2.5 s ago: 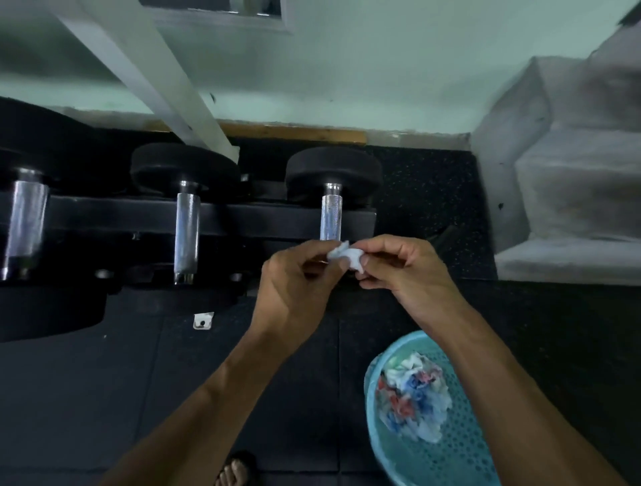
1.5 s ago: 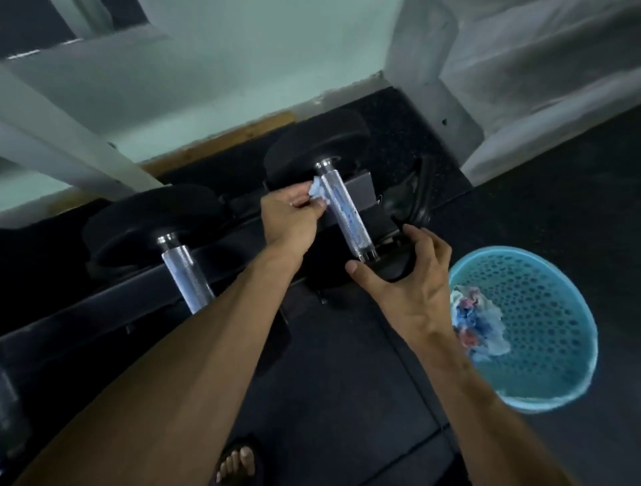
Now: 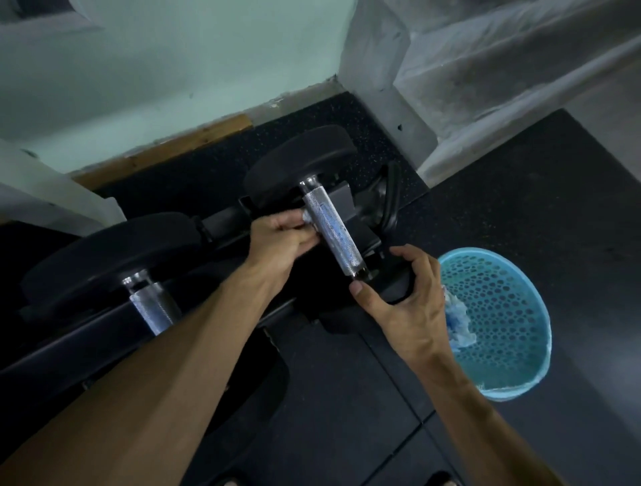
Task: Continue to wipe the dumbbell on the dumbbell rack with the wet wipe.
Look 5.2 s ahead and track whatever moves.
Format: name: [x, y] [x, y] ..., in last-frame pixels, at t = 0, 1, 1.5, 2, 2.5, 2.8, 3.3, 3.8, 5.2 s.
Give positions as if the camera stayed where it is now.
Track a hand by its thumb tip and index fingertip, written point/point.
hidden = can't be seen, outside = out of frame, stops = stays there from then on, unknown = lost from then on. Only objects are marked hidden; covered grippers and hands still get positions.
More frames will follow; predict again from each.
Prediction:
white and blue wet wipe: [306, 215] [299, 199] [318, 235] [337, 270] [323, 247] [334, 258] [315, 224] [319, 229] [335, 247]
left hand: [317, 231]/[316, 215] [311, 225]/[315, 206] [324, 251]/[329, 234] [344, 288]/[341, 273] [329, 261]/[324, 249] [340, 270]/[338, 260] [319, 232]/[313, 225] [325, 233]/[320, 228] [338, 242]/[337, 242]

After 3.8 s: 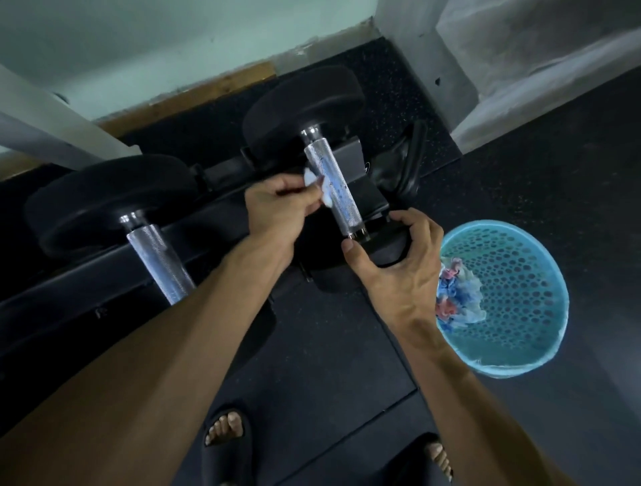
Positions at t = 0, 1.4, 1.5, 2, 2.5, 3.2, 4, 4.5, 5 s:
white and blue wet wipe: [317, 185] [332, 205] [329, 201] [338, 217] [341, 223] [326, 154] [346, 188] [360, 223] [335, 150]
left hand: [325, 191]/[318, 184] [337, 201]/[335, 200] [336, 199]/[334, 198] [350, 219]/[346, 217] [352, 234]/[345, 228] [328, 154]/[325, 142] [341, 194]/[347, 178] [351, 230]/[361, 221] [328, 158]/[330, 159]
right hand: [347, 245]/[385, 215] [347, 246]/[383, 216] [348, 245]/[384, 216] [346, 254]/[384, 213] [346, 256]/[384, 214] [343, 254]/[384, 213] [346, 254]/[383, 214] [353, 260]/[398, 205] [355, 261]/[397, 207]

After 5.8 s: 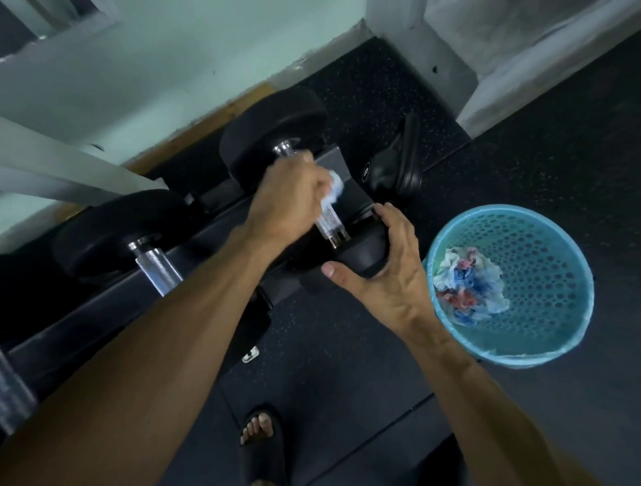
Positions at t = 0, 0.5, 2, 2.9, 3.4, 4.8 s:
white and blue wet wipe: [333, 187] [322, 246] [184, 311] [172, 272] [160, 264] [202, 311]
left hand: [323, 185]/[323, 197] [324, 247]/[329, 246] [156, 344]/[155, 342] [210, 338]/[158, 331] [209, 342]/[159, 331] [198, 354]/[145, 332]
right hand: [324, 268]/[375, 203] [336, 259]/[372, 196] [190, 307]/[181, 300] [168, 273]/[161, 269] [160, 264]/[153, 262] [208, 312]/[197, 310]

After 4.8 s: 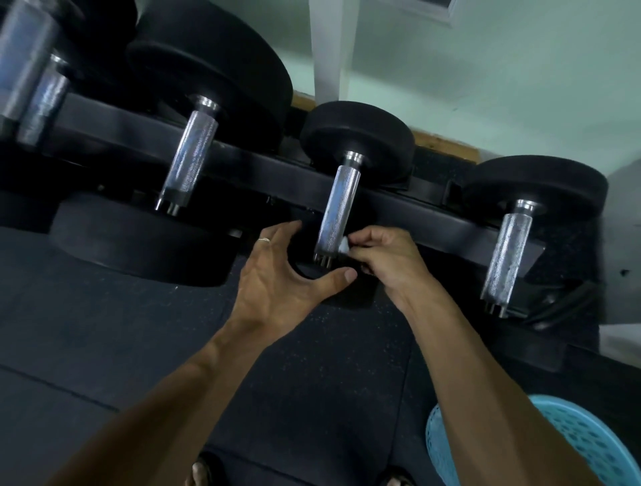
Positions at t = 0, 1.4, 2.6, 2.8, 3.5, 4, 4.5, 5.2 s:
white and blue wet wipe: [344, 246] hidden [335, 179] [322, 215] [324, 210] [326, 207] [354, 234] [325, 201]
left hand: [356, 274]/[302, 217] [350, 271]/[296, 214] [356, 271]/[298, 212] [357, 271]/[298, 212] [354, 271]/[299, 212] [352, 270]/[298, 214] [365, 271]/[301, 215] [323, 210]/[323, 201]
right hand: [342, 251]/[344, 241] [340, 254]/[334, 240] [391, 186]/[352, 180] [380, 199]/[328, 210] [390, 188]/[325, 246] [408, 174]/[332, 212] [352, 233]/[346, 224] [368, 221]/[370, 212]

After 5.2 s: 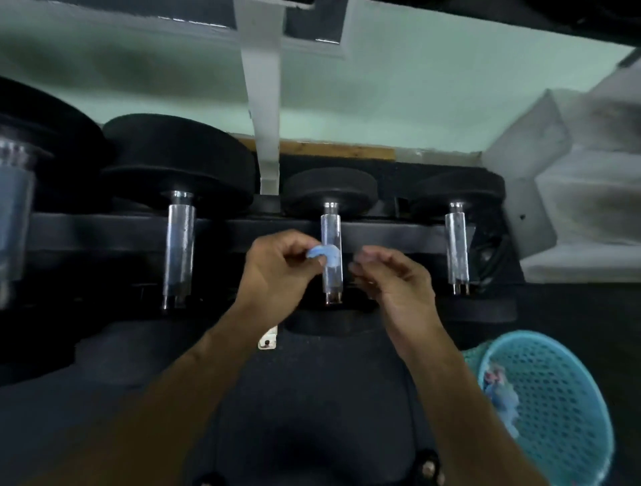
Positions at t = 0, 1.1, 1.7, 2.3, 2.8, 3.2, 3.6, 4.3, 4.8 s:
white and blue wet wipe: [324, 255] hidden [315, 218] [319, 290] [333, 251] [342, 224] [317, 228] [319, 229] [322, 240]
left hand: [324, 262]/[325, 256] [319, 237]/[318, 225] [319, 231]/[316, 218] [309, 297]/[316, 284] [318, 264]/[326, 252] [316, 240]/[324, 224] [315, 232]/[312, 222] [319, 234]/[315, 223] [322, 248]/[320, 237]
right hand: [361, 259]/[359, 250] [335, 297]/[353, 286] [314, 300]/[358, 281] [321, 306]/[358, 285] stops

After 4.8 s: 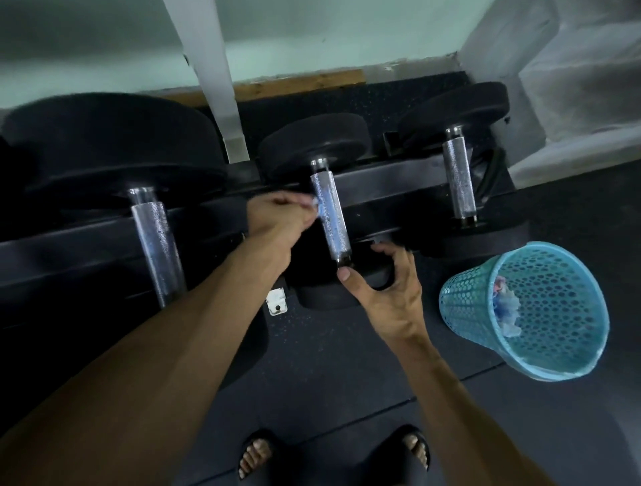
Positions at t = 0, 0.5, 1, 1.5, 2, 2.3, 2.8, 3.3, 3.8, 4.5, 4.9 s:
white and blue wet wipe: [317, 204] [324, 216] [331, 228] [329, 205] [325, 211] [328, 221] [329, 224] [330, 204] [324, 173] [337, 241] [344, 249]
left hand: [319, 213]/[314, 202] [329, 262]/[334, 256] [331, 226]/[324, 220] [331, 201]/[324, 194] [332, 217]/[327, 212] [329, 222]/[331, 215] [332, 225]/[325, 220] [330, 200]/[323, 189] [315, 175]/[314, 163] [330, 230]/[341, 221] [339, 239]/[346, 236]

